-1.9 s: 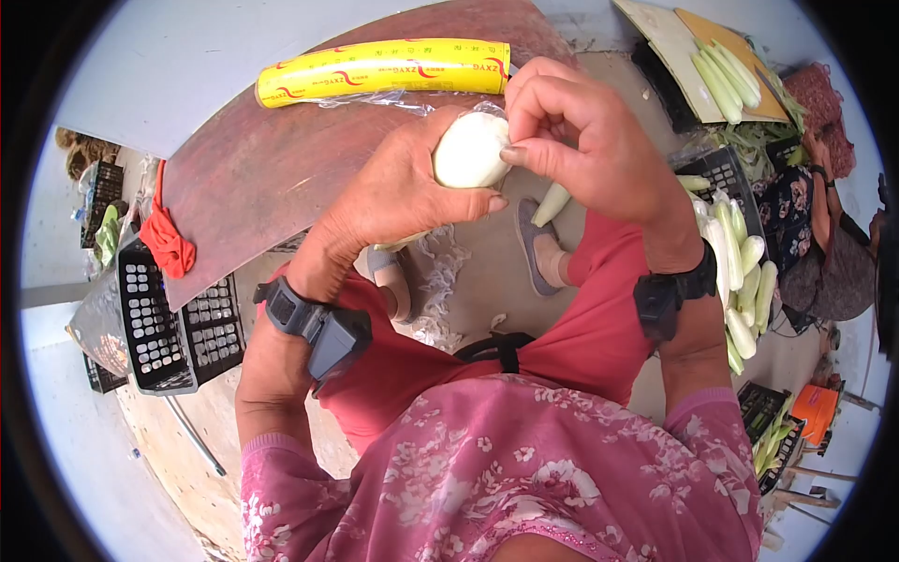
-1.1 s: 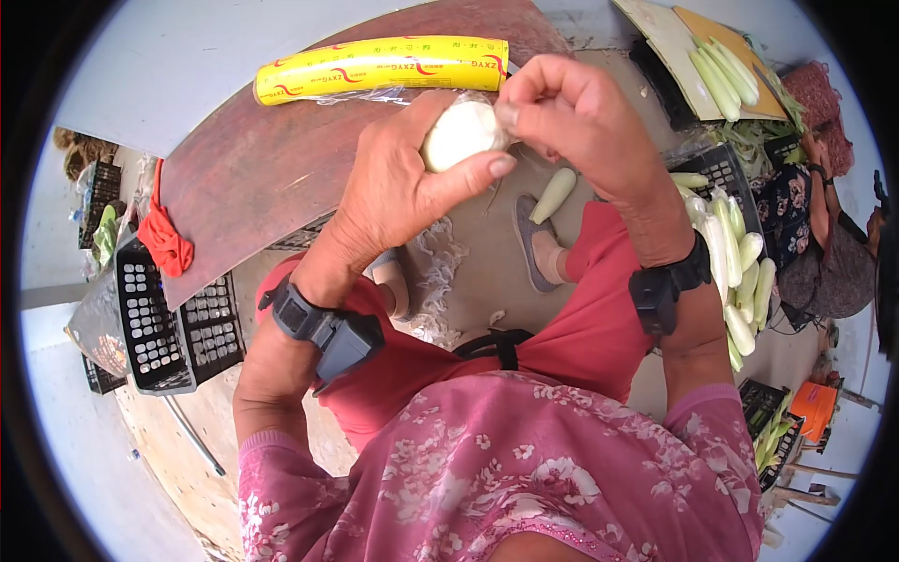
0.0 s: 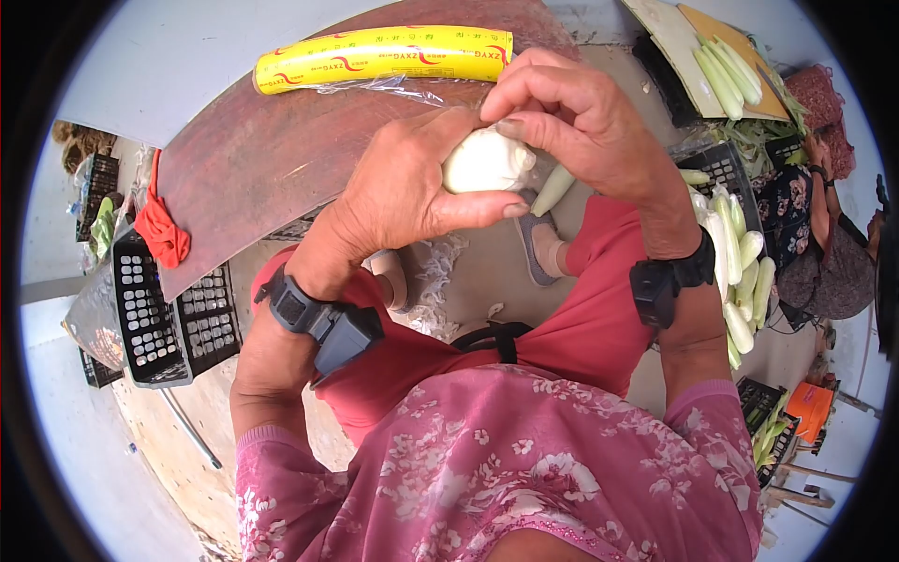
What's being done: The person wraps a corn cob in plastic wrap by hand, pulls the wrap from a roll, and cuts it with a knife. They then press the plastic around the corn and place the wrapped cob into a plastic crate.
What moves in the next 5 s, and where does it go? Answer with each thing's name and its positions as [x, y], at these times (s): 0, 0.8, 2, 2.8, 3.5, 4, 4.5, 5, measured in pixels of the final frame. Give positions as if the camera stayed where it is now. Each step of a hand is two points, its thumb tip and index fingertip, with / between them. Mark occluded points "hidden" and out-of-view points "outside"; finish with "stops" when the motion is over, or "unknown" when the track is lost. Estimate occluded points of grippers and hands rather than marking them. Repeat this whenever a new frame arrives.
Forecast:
pale corn cob in plastic wrap: [475, 162] [469, 174] [482, 191] [480, 177] [482, 160] [480, 152] [486, 139] [479, 139]
left hand: [513, 211]/[488, 133] [508, 229]/[507, 132] [509, 244]/[499, 175] [517, 218]/[504, 159] [501, 191]/[501, 108] [506, 179]/[497, 94] [486, 134]/[492, 92] [473, 117]/[487, 82]
right hand: [512, 125]/[496, 120] [516, 132]/[506, 135] [516, 180]/[525, 171] [533, 190]/[541, 184] [531, 137]/[533, 132] [526, 134]/[545, 128] [548, 107]/[563, 100] [511, 125]/[529, 135]

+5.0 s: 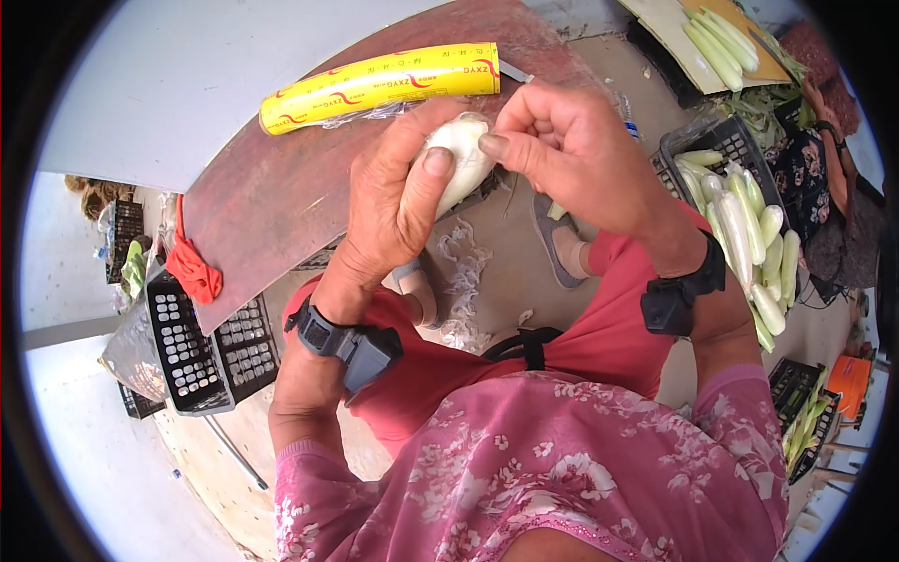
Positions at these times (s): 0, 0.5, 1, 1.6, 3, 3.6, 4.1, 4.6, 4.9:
pale corn cob in plastic wrap: [458, 164] [450, 167] [453, 194] [453, 196] [452, 201] [458, 205] [466, 206] [457, 164] [464, 168]
left hand: [446, 146]/[457, 107] [427, 131]/[454, 103] [435, 126]/[484, 122] [433, 121]/[484, 121] unknown
right hand: [483, 146]/[507, 151] [509, 139]/[502, 109] [502, 163]/[498, 138] [512, 142]/[521, 142] [502, 180]/[502, 153] [502, 171]/[512, 149] [508, 154]/[525, 148] [480, 141]/[489, 134] [478, 130]/[472, 127]

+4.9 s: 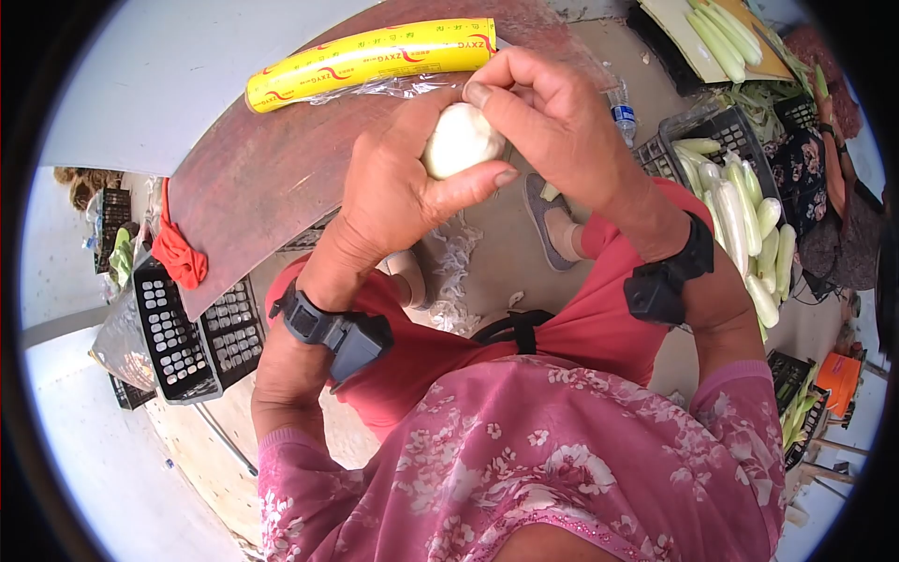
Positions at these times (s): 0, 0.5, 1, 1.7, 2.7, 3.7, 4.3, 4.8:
pale corn cob in plastic wrap: [458, 142] [451, 134] [458, 129] [451, 119] [459, 122] [459, 138] [474, 158] [471, 156]
left hand: [503, 176]/[462, 95] [497, 161]/[449, 91] [501, 151]/[455, 87] [502, 158]/[437, 82] [494, 149]/[463, 91] [500, 171]/[465, 98] [506, 192]/[495, 128] [514, 218]/[511, 172]
right hand: [474, 101]/[468, 99] [467, 137]/[488, 115] [482, 106]/[497, 102] [489, 93]/[506, 98] [523, 112]/[504, 84] [485, 109]/[485, 94] [503, 114]/[477, 73] [526, 75]/[510, 81]

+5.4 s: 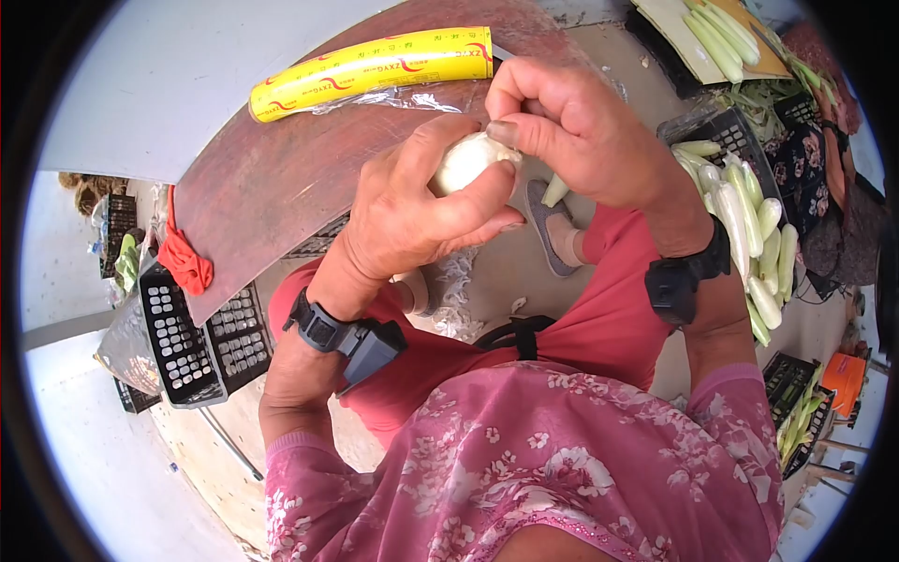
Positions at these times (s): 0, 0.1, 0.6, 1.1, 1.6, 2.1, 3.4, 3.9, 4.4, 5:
pale corn cob in plastic wrap: [468, 163] [467, 159] [458, 145] [448, 141] [451, 150] [443, 149] [448, 185] [455, 197] [431, 173] [414, 139]
left hand: [510, 220]/[508, 175] [510, 218]/[508, 173] [506, 206]/[495, 150] [497, 203]/[481, 156] [494, 207]/[486, 171] [502, 219]/[466, 163] [413, 90]/[466, 83] [421, 79]/[489, 117] [357, 63]/[456, 83] [306, 68]/[383, 49]
right hand: [492, 134]/[502, 126] [494, 122]/[506, 116] [505, 121]/[509, 68] [505, 141]/[502, 100] [517, 153]/[513, 91] [494, 176]/[489, 144] [550, 8]/[424, 58] [472, 80]/[435, 95] [514, 26]/[448, 52] [410, 189]/[403, 171]

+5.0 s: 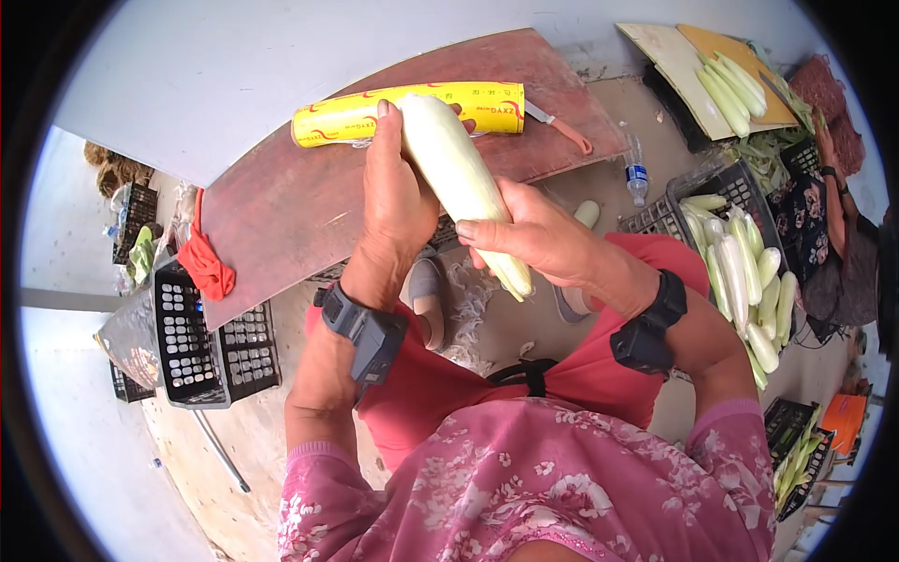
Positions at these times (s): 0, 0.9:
pale corn cob in plastic wrap: [461, 187] [457, 207]
left hand: [371, 107]/[437, 100] [383, 102]/[414, 92]
right hand: [459, 230]/[448, 214] [459, 254]/[467, 227]

